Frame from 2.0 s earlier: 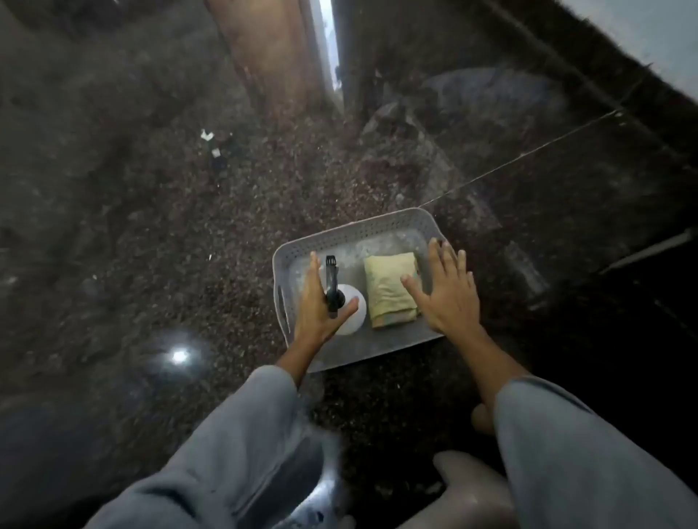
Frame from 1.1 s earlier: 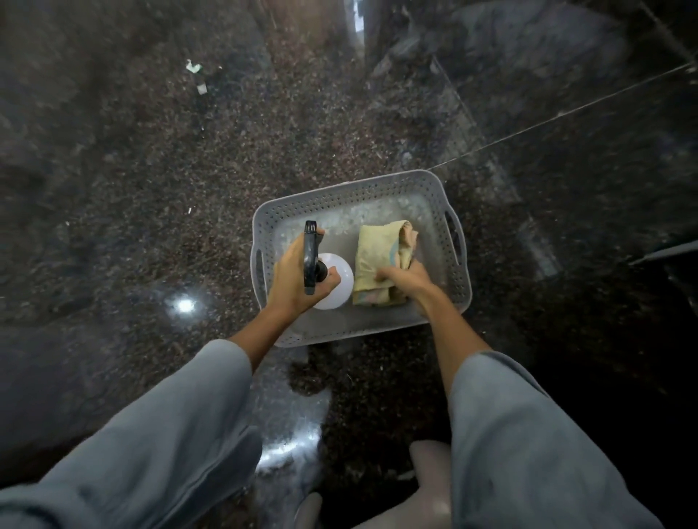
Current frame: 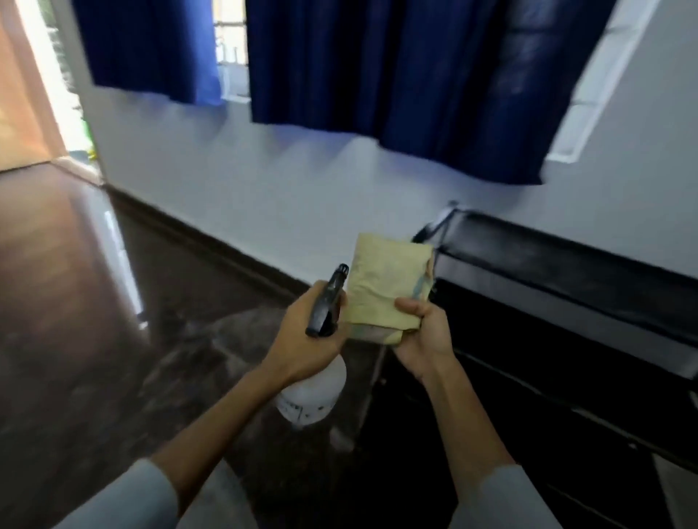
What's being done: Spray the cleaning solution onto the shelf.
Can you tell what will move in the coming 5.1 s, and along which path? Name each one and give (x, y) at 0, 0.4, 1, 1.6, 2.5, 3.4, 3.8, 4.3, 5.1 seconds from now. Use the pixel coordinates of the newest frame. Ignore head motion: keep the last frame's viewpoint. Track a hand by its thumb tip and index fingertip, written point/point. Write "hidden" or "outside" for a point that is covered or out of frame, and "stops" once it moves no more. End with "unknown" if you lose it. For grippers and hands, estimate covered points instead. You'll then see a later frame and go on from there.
white spray bottle with black trigger: (316, 365) (494, 389) (570, 409) (581, 420) (528, 413) (511, 426) (484, 432) (491, 436) (496, 424)
folded yellow cloth: (388, 287) (599, 306) (633, 332) (645, 338) (639, 345) (628, 346) (633, 349) (620, 347) (600, 347)
left hand: (348, 315)/(343, 302) (525, 350)/(558, 326) (663, 322)/(603, 358) (662, 347)/(647, 378) (615, 359)/(591, 384) (639, 396)/(568, 397) (580, 395)/(524, 394) (596, 402)/(546, 403) (578, 386)/(544, 387)
right hand: (392, 304)/(386, 277) (606, 327)/(603, 284) (659, 352)/(650, 316) (668, 358)/(649, 324) (662, 370)/(659, 330) (655, 371)/(648, 333) (657, 374)/(655, 338) (641, 370)/(639, 331) (623, 364)/(617, 328)

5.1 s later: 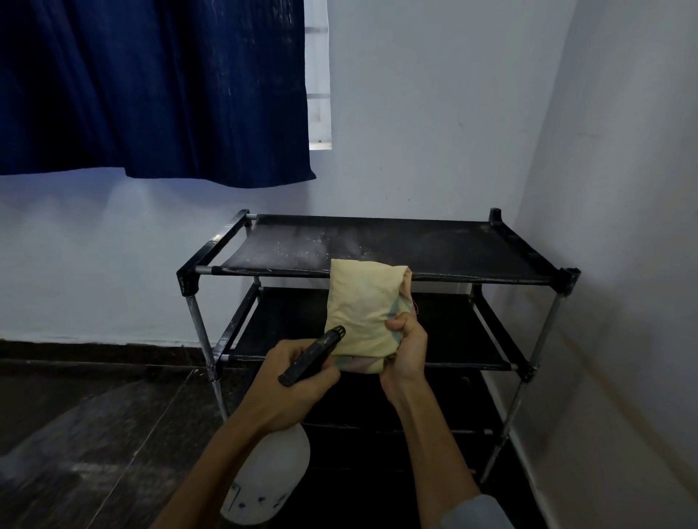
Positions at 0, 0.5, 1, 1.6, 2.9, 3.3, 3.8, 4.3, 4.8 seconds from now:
white spray bottle with black trigger: (276, 445) (262, 437) (225, 431) (208, 412) (233, 328) (289, 329) (362, 332) (416, 337) (385, 340)
folded yellow cloth: (368, 313) (346, 312) (311, 313) (295, 306) (447, 233) (513, 238) (610, 237) (596, 255) (574, 277)
left hand: (339, 365)/(319, 379) (317, 344)/(304, 354) (273, 338)/(267, 340) (246, 316)/(240, 325) (285, 245)/(278, 253) (346, 251)/(337, 258) (433, 261)/(421, 271) (484, 271)/(475, 274) (449, 261)/(433, 270)
right hand: (383, 322)/(384, 287) (357, 323)/(344, 288) (310, 310)/(300, 299) (296, 295)/(284, 293) (472, 221)/(449, 206) (535, 228)/(518, 210) (643, 222)/(608, 205) (620, 247)/(602, 227) (597, 271)/(570, 252)

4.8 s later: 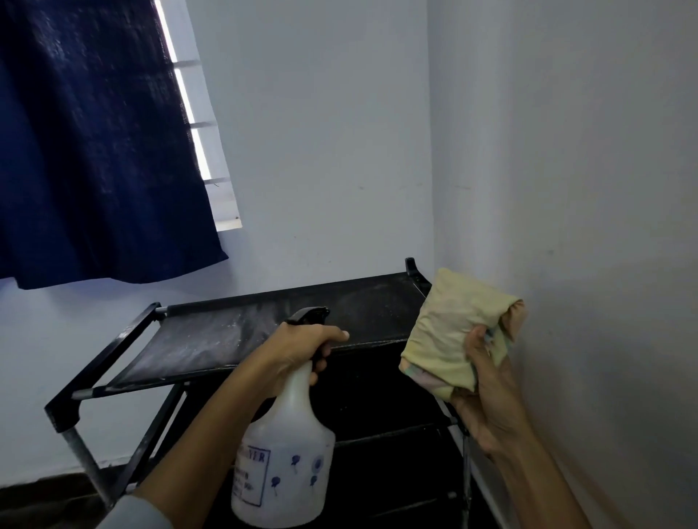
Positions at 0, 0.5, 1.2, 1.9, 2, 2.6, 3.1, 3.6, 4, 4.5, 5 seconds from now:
white spray bottle with black trigger: (287, 442) outside outside outside outside (308, 518) (346, 521) outside outside outside outside
folded yellow cloth: (460, 334) (390, 439) (366, 452) (421, 458) (435, 461) (483, 502) (502, 503) (471, 509) outside outside outside
left hand: (348, 334)/(329, 349) (170, 488)/(183, 470) (152, 476)/(145, 493) (268, 441)/(250, 450) (285, 436)/(266, 448) (347, 440)/(342, 438) (382, 446)/(375, 437) (313, 441)/(313, 445) outside outside outside
right hand: (473, 328)/(456, 306) (392, 425)/(390, 404) (366, 452)/(370, 410) (430, 450)/(420, 420) (442, 454)/(433, 425) (494, 490)/(498, 472) (508, 489)/(516, 469) (483, 497)/(470, 472) outside/(391, 497) outside/(374, 515) outside/(373, 520)

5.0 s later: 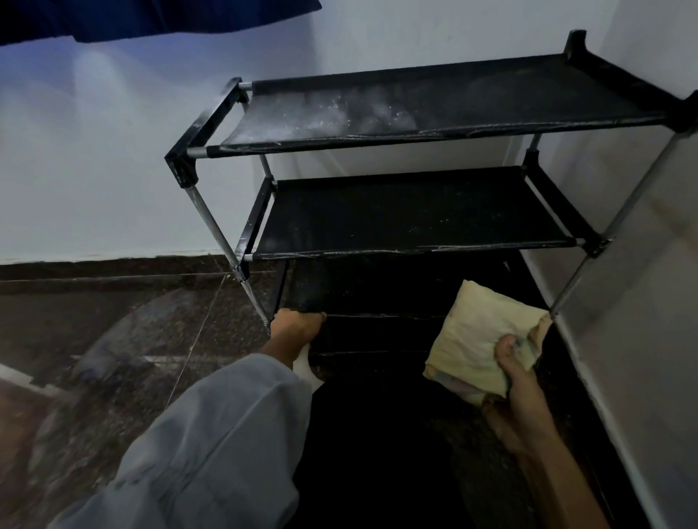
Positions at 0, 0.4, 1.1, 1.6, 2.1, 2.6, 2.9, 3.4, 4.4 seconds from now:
white spray bottle with black trigger: (304, 365) (318, 361) (371, 348) (400, 347) (412, 348) (368, 354) (317, 379) (277, 412) (324, 414)
folded yellow cloth: (485, 341) (495, 342) (550, 349) (575, 355) (573, 358) (511, 363) (454, 371) (422, 379) (432, 376)
left hand: (325, 311)/(296, 317) (342, 312)/(315, 316) (405, 321)/(398, 324) (438, 315)/(431, 319) (454, 321)/(446, 320) (409, 328)/(400, 328) (357, 354)/(350, 347) (300, 374)/(313, 360) (348, 356)/(343, 355)
right hand: (506, 346)/(484, 309) (519, 346)/(493, 311) (589, 355)/(545, 319) (613, 353)/(563, 331) (606, 352)/(561, 334) (524, 352)/(505, 338) (474, 368)/(451, 338) (431, 374)/(430, 362) (440, 372)/(432, 355)

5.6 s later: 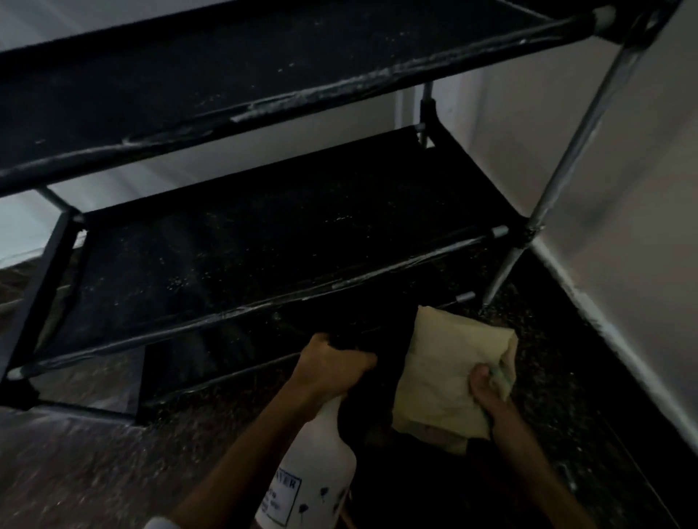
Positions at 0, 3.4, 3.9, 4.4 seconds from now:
folded yellow cloth: (454, 376) hidden hidden outside

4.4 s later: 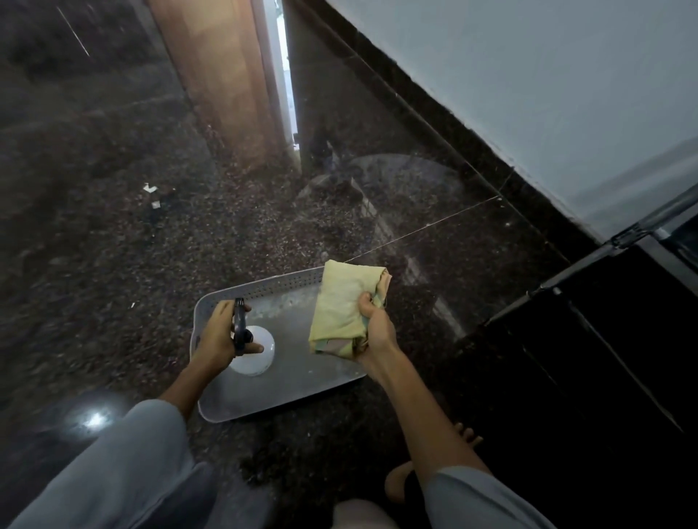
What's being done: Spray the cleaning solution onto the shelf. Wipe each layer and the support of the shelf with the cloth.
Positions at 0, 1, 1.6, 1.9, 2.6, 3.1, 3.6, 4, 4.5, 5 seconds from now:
white spray bottle with black trigger: (250, 344) (232, 361) hidden hidden hidden hidden hidden hidden hidden hidden
folded yellow cloth: (347, 308) (388, 260) hidden hidden outside outside outside outside outside outside
left hand: (265, 353)/(252, 312) (347, 275)/(306, 208) outside outside outside outside outside outside outside outside
right hand: (358, 296)/(355, 288) (418, 255)/(401, 238) unknown

